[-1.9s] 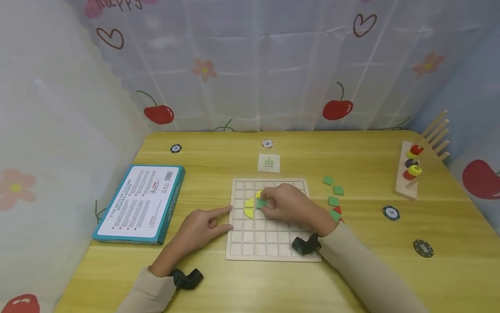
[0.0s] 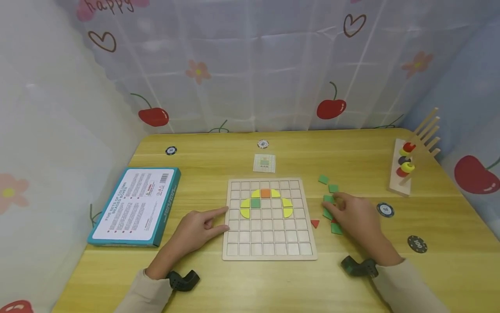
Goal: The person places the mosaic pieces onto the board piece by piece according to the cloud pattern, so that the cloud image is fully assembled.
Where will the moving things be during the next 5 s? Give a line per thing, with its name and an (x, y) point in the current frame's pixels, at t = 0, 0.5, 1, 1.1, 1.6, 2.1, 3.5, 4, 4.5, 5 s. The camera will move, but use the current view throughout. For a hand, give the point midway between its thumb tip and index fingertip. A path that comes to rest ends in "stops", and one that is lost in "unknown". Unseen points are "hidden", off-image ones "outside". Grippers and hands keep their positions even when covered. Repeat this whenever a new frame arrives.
green square tile: (329, 199) (312, 200) (272, 203) (267, 203) stops
green square tile: (336, 229) (336, 229) (336, 229) (336, 229) (336, 229) hidden (335, 227) (295, 218) (278, 202) (275, 201)
right hand: (330, 200) (313, 200) (274, 203) (270, 204) (267, 207) (298, 212) (339, 230) (300, 220) (283, 204) (281, 206)

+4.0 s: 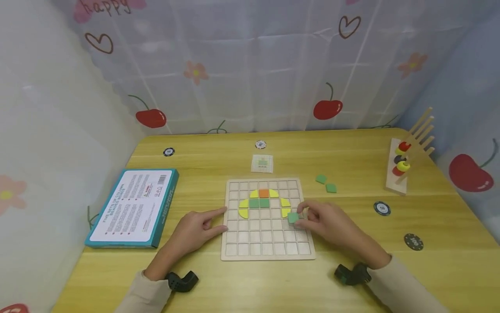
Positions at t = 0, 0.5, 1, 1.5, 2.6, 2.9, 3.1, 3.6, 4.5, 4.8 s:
green square tile: (293, 217) (276, 202) stops
green square tile: hidden hidden hidden hidden (320, 212) (303, 216) (279, 213) (274, 211) stops
right hand: (298, 220) (281, 204) (279, 206) (308, 207) (327, 215) (308, 218) (287, 216) (278, 213) (331, 185) (332, 188)

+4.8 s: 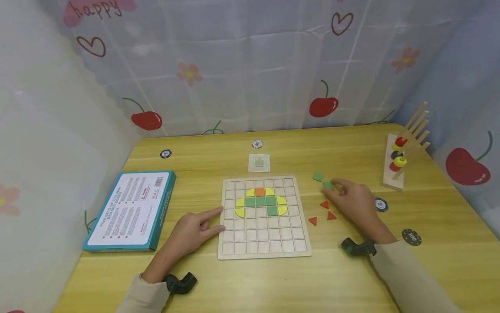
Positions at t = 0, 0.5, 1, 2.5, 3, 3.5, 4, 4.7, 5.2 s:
green square tile: (328, 185) (308, 192) (262, 210) stops
green square tile: (318, 177) (318, 177) (318, 177) (318, 176) (317, 177) (289, 185) (252, 212) stops
right hand: (330, 185) (310, 193) (264, 213) (319, 177) (321, 179) (293, 189) (256, 213) (252, 217) (283, 224)

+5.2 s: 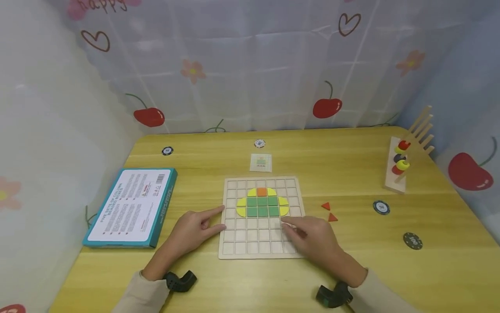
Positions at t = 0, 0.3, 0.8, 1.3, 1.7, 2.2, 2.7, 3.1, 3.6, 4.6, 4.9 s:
red triangle tile: (314, 221) (314, 220) (313, 221) (296, 222) (268, 229) (253, 225) stops
red triangle tile: (332, 217) (332, 217) (332, 217) (332, 217) (332, 217) (332, 217) (332, 217) (332, 217) (331, 217) (330, 218) (305, 221)
right hand: (284, 225) (313, 222) (316, 222) (299, 225) (270, 230) (255, 225) (254, 226) (271, 226) (327, 216) (329, 219) (309, 222)

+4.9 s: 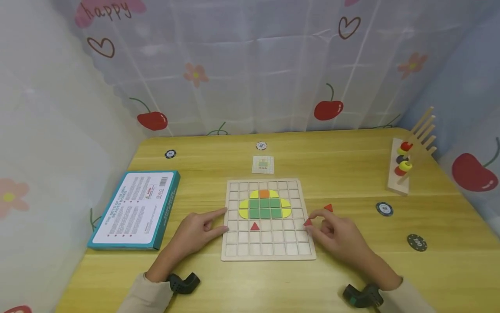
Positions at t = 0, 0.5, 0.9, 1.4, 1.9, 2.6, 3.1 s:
red triangle tile: (308, 223) (268, 221) (266, 226) stops
right hand: (311, 224) (270, 223) (268, 228) (269, 229) (302, 215) (333, 208) (329, 209)

